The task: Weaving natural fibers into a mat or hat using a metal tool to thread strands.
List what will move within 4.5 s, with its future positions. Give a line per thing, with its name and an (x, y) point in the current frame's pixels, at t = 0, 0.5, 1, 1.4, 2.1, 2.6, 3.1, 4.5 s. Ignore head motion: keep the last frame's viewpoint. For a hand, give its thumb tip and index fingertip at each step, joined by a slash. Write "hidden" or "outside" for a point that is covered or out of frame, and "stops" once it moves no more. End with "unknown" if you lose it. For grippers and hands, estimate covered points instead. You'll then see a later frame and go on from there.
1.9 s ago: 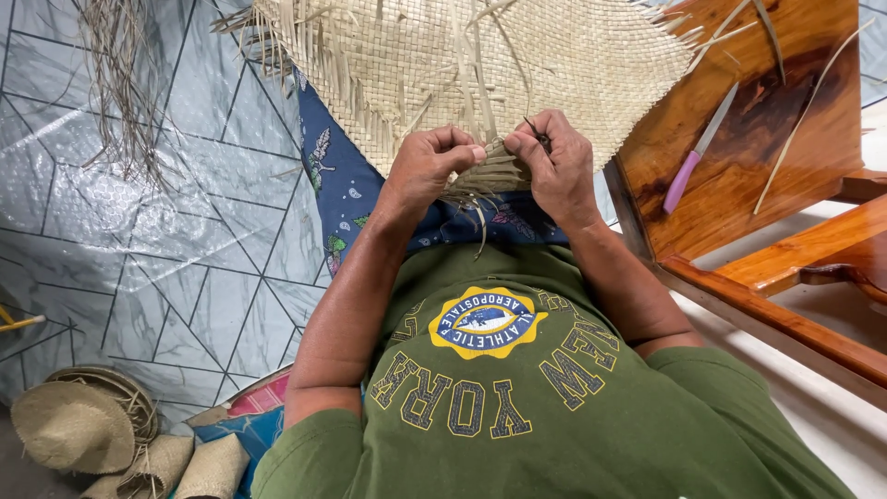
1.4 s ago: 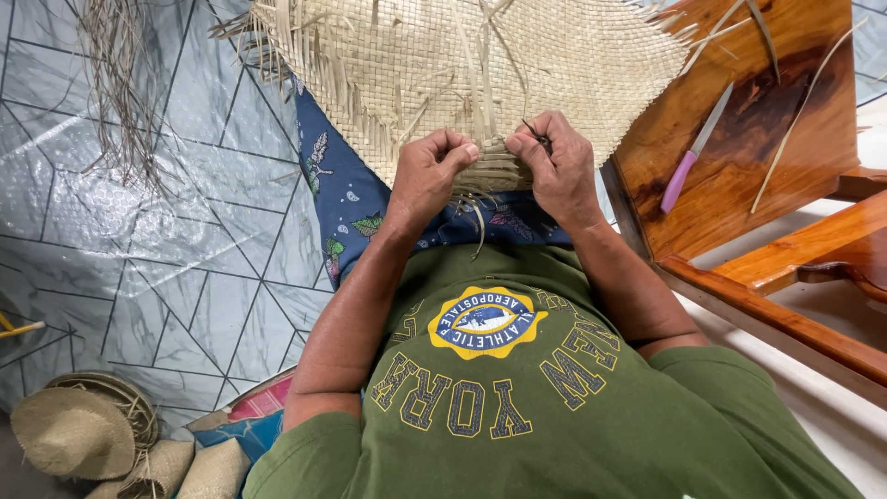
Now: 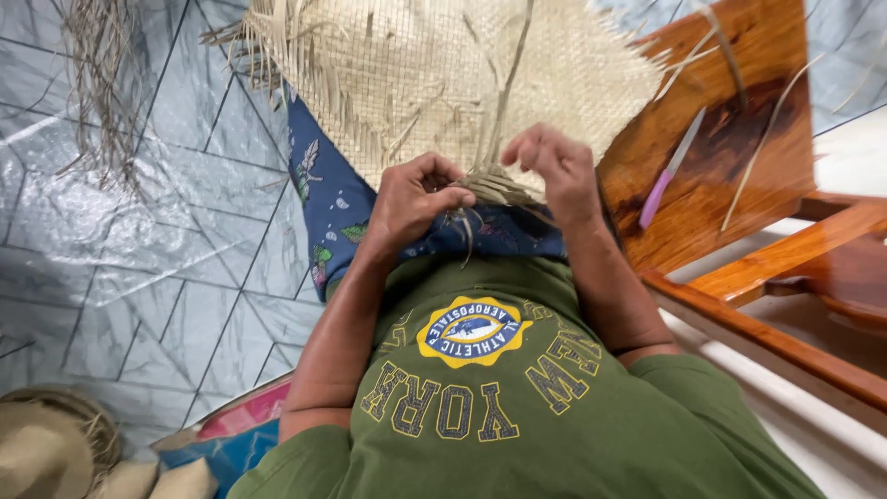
woven straw mat: (450, 80) (429, 81) stops
left hand: (471, 202)/(462, 185) (472, 159)/(476, 145) (474, 156)/(475, 140) (477, 157)/(476, 142) (492, 176)/(488, 159) (488, 170)/(482, 166) (471, 172)/(471, 155) (478, 166)/(480, 148)
right hand: (519, 142)/(519, 170) (502, 149)/(509, 163) (531, 157)/(535, 152) (519, 156)/(515, 150) (508, 160)/(518, 164) (501, 160)/(515, 167) (524, 150)/(528, 163) (519, 147)/(527, 148)

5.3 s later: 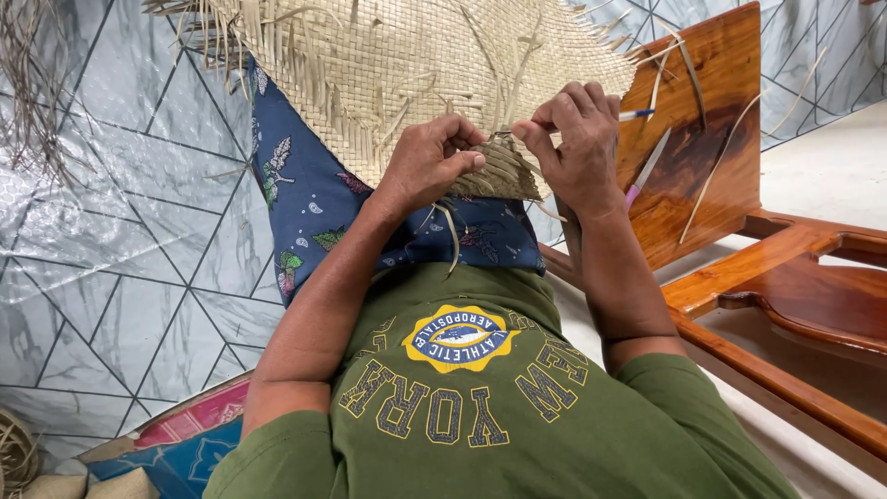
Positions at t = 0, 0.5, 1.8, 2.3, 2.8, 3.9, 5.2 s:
woven straw mat: (423, 75) (422, 74) (428, 75) (427, 62) (424, 23) (397, 12) (388, 1)
knife with pink-purple handle: (643, 177) (643, 177) (643, 177) (639, 185) (638, 163) (519, 124) (527, 160)
left hand: (479, 165)/(478, 148) (481, 164)/(481, 150) (489, 163)/(479, 168) (479, 139)/(465, 152) (501, 129)/(483, 106) (519, 130)/(505, 139) (500, 110)/(493, 116)
right hand: (510, 122)/(538, 128) (496, 133)/(529, 141) (511, 155)/(522, 161) (625, 152)/(663, 151) (641, 173)/(642, 160) (508, 140)/(519, 170) (523, 155)/(524, 190)

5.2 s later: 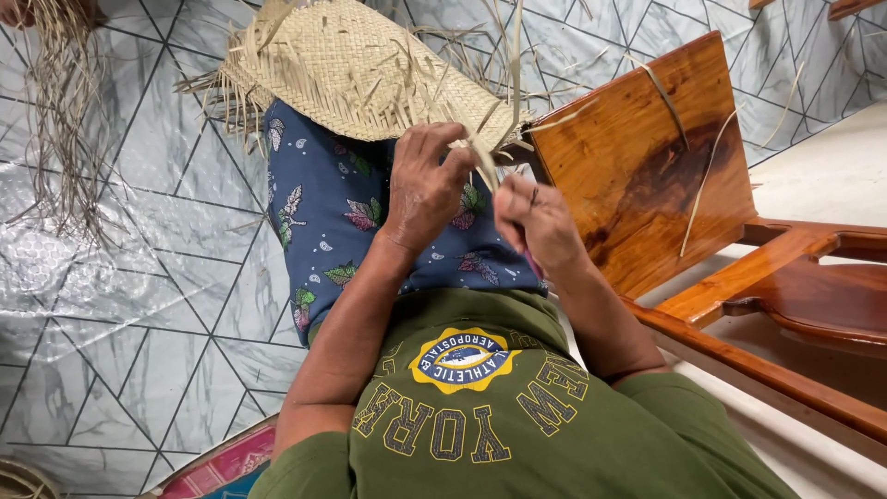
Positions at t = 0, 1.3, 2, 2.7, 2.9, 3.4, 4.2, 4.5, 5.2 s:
woven straw mat: (367, 76) (421, 142) (411, 136) (408, 139) (409, 138) (412, 141) stops
knife with pink-purple handle: (502, 198) (623, 198) (620, 212) stops
thin metal threading tool with blue end: hidden hidden (513, 183) (510, 189) (506, 190) (502, 200) (534, 201) (546, 202) (539, 199)
left hand: (477, 155)/(471, 161) (430, 176)/(422, 184) (458, 206)/(443, 183) (447, 226)/(437, 200) (452, 212)/(443, 191) (441, 198)/(438, 195) (445, 201)/(448, 197) (449, 205)/(454, 198) (453, 206)/(455, 204)
right hand: (500, 193)/(506, 224) (621, 188)/(633, 198) (487, 184)/(495, 178) (488, 184)/(496, 190) (483, 187)/(493, 191) (481, 192)/(491, 201) (512, 182)/(487, 164) (493, 196)/(509, 200) (486, 192)/(502, 203)

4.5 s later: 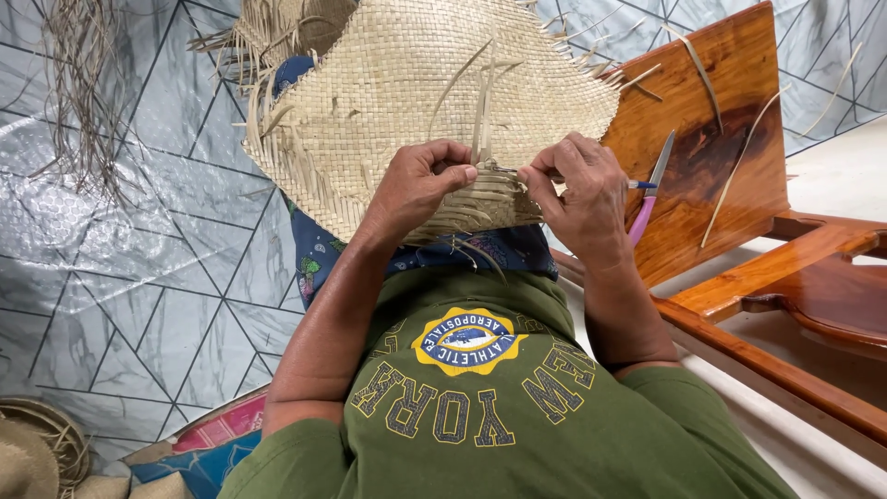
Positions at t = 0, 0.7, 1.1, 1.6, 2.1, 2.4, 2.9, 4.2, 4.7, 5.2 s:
thin metal threading tool with blue end: (575, 177) (568, 174) (547, 171) (526, 173) (515, 173) stops
left hand: (472, 176)/(477, 168) (476, 177)/(478, 174) (478, 176)/(477, 174) (480, 176)/(469, 149) (453, 141)/(439, 136) (466, 165)/(458, 152) (450, 161)/(458, 168) (454, 179)/(463, 177) stops
right hand: (519, 168)/(535, 174) (512, 163)/(528, 176) (501, 165)/(516, 173) (496, 169)/(509, 173) stops

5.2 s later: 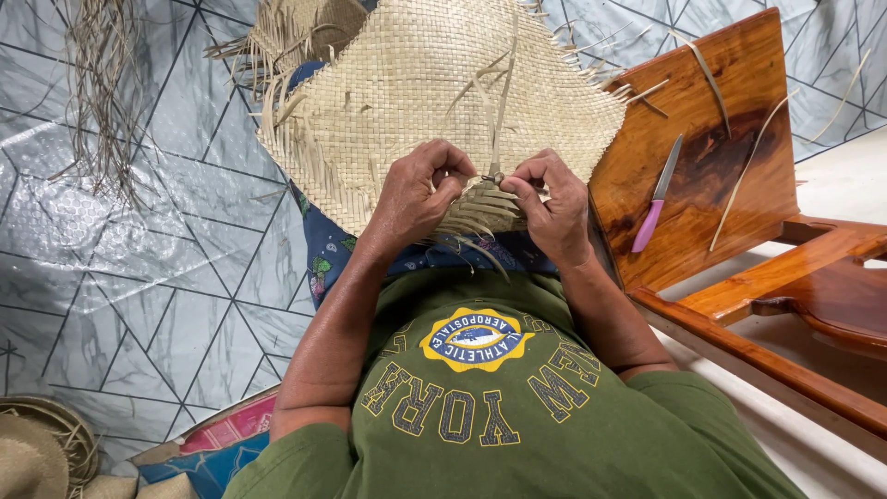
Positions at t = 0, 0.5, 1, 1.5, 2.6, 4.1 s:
left hand: (460, 180)/(470, 177) (468, 183)/(473, 177) (474, 175)/(477, 172) (476, 204)/(470, 180) (484, 202)/(468, 183) (477, 211)/(468, 188)

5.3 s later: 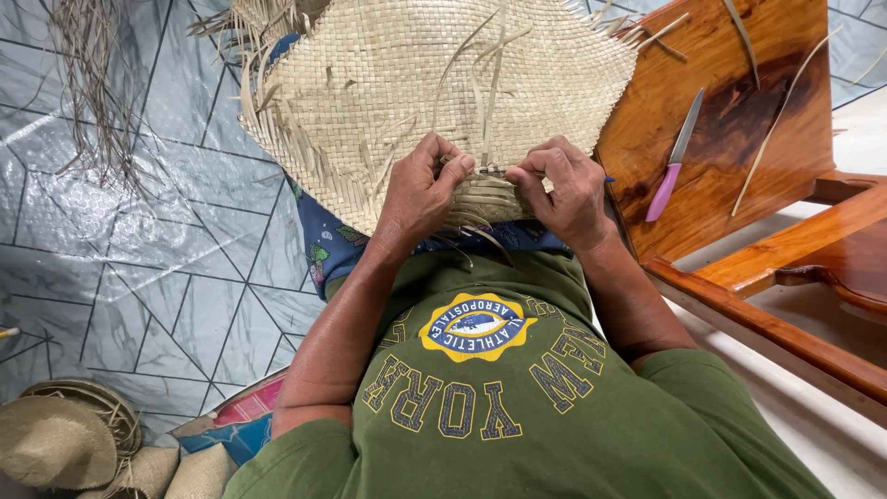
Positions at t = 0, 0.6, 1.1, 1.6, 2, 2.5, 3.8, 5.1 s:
thin metal threading tool with blue end: (543, 175) (517, 180) (515, 177) (514, 180) (515, 179) (514, 181) (508, 182) (591, 182)
left hand: (470, 158)/(462, 167) (460, 183)/(458, 177) (466, 179)/(465, 173) (467, 182)/(471, 172) (470, 180)/(471, 168) (476, 186)/(478, 175) (481, 192)/(479, 175) (470, 161)/(461, 158)
right hand: (511, 166)/(524, 172) (503, 182)/(512, 176) (504, 179)/(510, 175) (502, 184)/(508, 180) (505, 182)/(510, 180) (507, 181)/(512, 179) (517, 180)/(520, 182) (557, 176)/(554, 189)

